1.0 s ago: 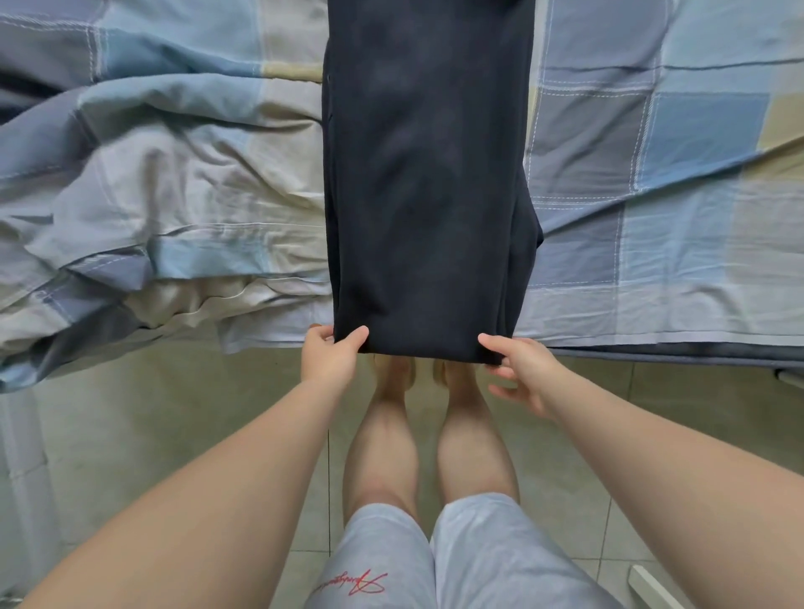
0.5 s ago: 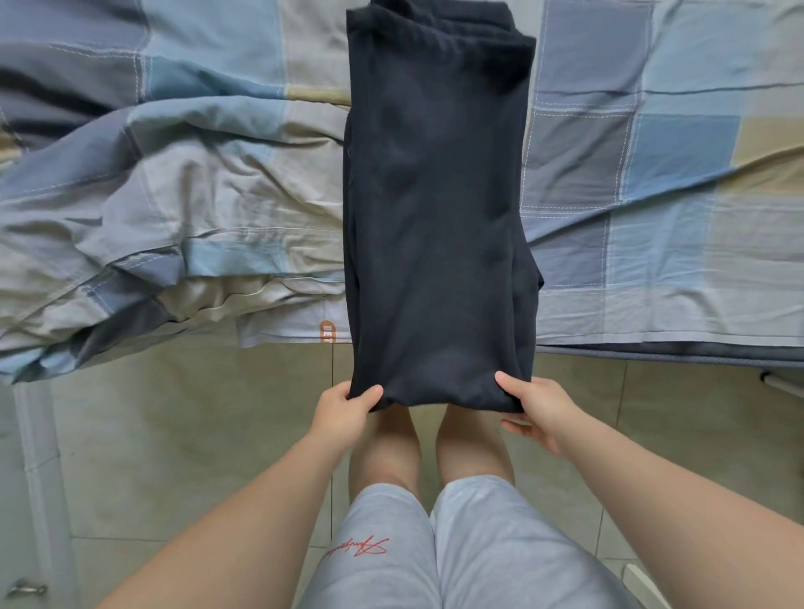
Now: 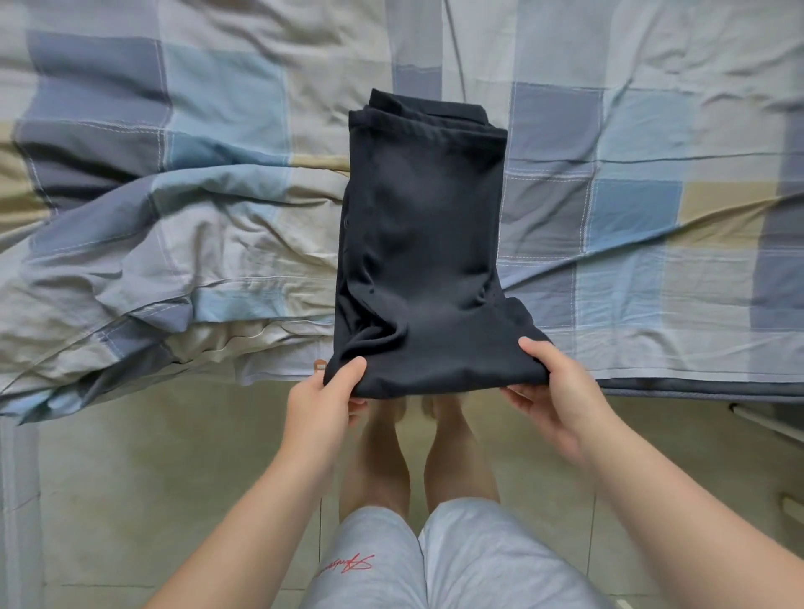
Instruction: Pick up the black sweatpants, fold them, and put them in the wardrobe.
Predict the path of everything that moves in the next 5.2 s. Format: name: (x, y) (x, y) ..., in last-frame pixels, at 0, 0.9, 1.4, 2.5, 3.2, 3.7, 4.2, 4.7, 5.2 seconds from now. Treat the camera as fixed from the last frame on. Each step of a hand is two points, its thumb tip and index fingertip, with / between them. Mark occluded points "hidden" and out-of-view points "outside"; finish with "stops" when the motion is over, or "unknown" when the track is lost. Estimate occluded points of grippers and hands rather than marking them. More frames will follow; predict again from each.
black sweatpants: (431, 257) (432, 185) (431, 181) (435, 528) hidden hidden outside outside outside
left hand: (360, 360)/(364, 373) (407, 167)/(408, 129) (407, 159)/(346, 101) (388, 448)/(354, 436) unknown
right hand: (514, 343)/(505, 342) (452, 188)/(464, 149) (465, 174)/(504, 151) (516, 506)/(520, 512) unknown

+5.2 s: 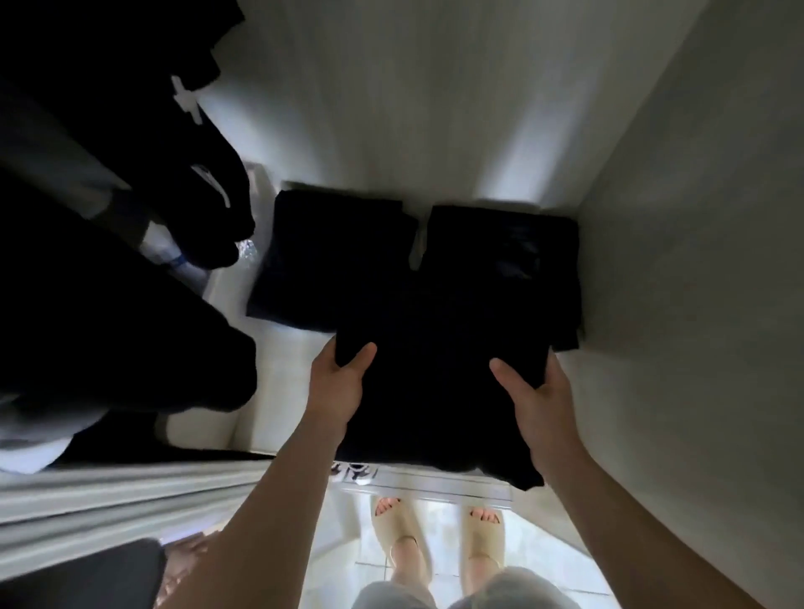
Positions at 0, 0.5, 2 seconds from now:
black sweatpants: (440, 383) (358, 250) (344, 260)
left hand: (373, 343)/(368, 331) (297, 229)/(292, 217) (351, 307)/(337, 281)
right hand: (490, 360)/(508, 331) (404, 243)/(406, 226) (381, 329)/(393, 293)

